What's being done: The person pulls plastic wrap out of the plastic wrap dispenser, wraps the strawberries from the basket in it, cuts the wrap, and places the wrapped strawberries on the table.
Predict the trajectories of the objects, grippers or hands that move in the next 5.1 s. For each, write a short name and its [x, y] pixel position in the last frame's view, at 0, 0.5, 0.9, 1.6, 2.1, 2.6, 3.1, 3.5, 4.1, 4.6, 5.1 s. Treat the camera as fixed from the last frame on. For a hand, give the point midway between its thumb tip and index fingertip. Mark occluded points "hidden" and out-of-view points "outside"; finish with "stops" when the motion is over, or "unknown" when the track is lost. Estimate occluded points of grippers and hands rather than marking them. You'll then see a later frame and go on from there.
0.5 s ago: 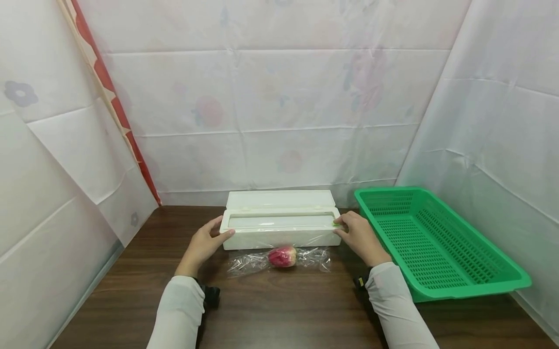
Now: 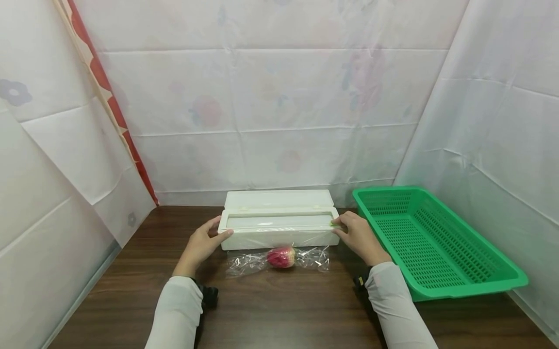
green sliding cutter tab: [334, 223] [332, 224] [329, 224] [324, 224] [322, 224] [321, 224] [322, 224] [320, 223] [317, 224] [315, 225] [312, 224]
right hand: [326, 229] [325, 229] [324, 228] [320, 228] [319, 228] [311, 223] [312, 227] stops

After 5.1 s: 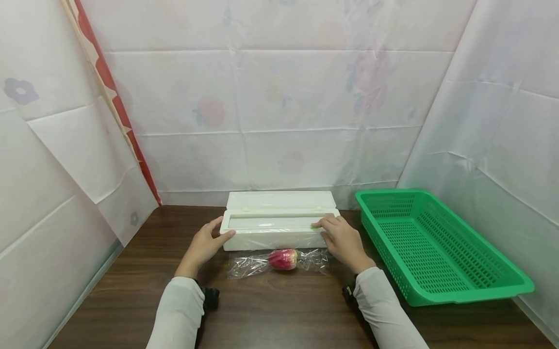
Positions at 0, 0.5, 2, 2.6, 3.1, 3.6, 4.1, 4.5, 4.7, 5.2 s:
green sliding cutter tab: [314, 226] [312, 226] [312, 226] [309, 226] [304, 227] [301, 227] stops
right hand: [310, 231] [309, 232] [303, 231] [301, 231] [299, 230] [297, 231] [295, 230] [298, 229] [299, 226] [293, 226]

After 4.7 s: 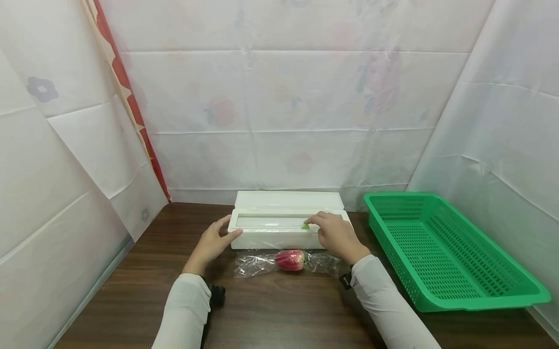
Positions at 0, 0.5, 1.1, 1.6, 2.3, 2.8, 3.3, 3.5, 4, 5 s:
green sliding cutter tab: [306, 227] [305, 227] [305, 227] [303, 227] [299, 228] [296, 227] [294, 228] stops
right hand: [307, 226] [300, 227] [296, 231] [295, 231] [292, 231] [291, 231] [290, 231] [290, 231] [289, 229] [282, 230]

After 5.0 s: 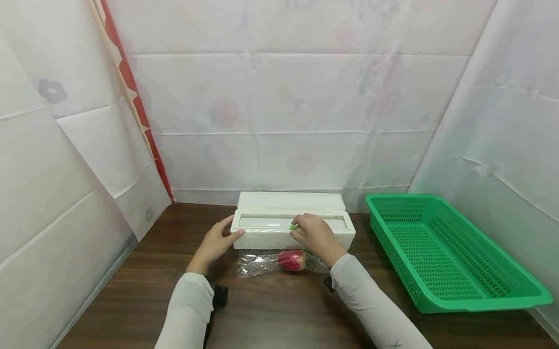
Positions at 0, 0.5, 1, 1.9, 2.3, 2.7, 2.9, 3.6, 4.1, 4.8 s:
green sliding cutter tab: [293, 228] [293, 228] [292, 228] [285, 227] [282, 228] [281, 228] [281, 228] [280, 228] stops
right hand: [284, 231] [284, 232] [283, 232] [280, 232] [279, 230] [278, 232] [276, 233] [271, 230] stops

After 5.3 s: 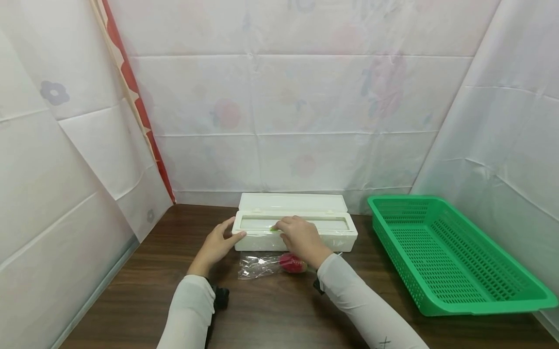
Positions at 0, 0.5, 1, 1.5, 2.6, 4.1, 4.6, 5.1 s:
green sliding cutter tab: [274, 229] [270, 229] [270, 230] [270, 229] [268, 229] [259, 230] stops
right hand: [270, 233] [268, 231] [267, 233] [266, 228] [261, 233] [257, 231] [255, 233] [252, 230]

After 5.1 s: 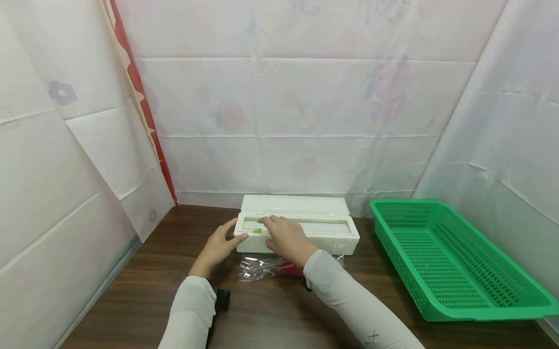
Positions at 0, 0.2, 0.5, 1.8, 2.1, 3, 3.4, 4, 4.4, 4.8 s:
right hand: [254, 231] [253, 230] [248, 229] [248, 234] [248, 233] [247, 233] [244, 233] stops

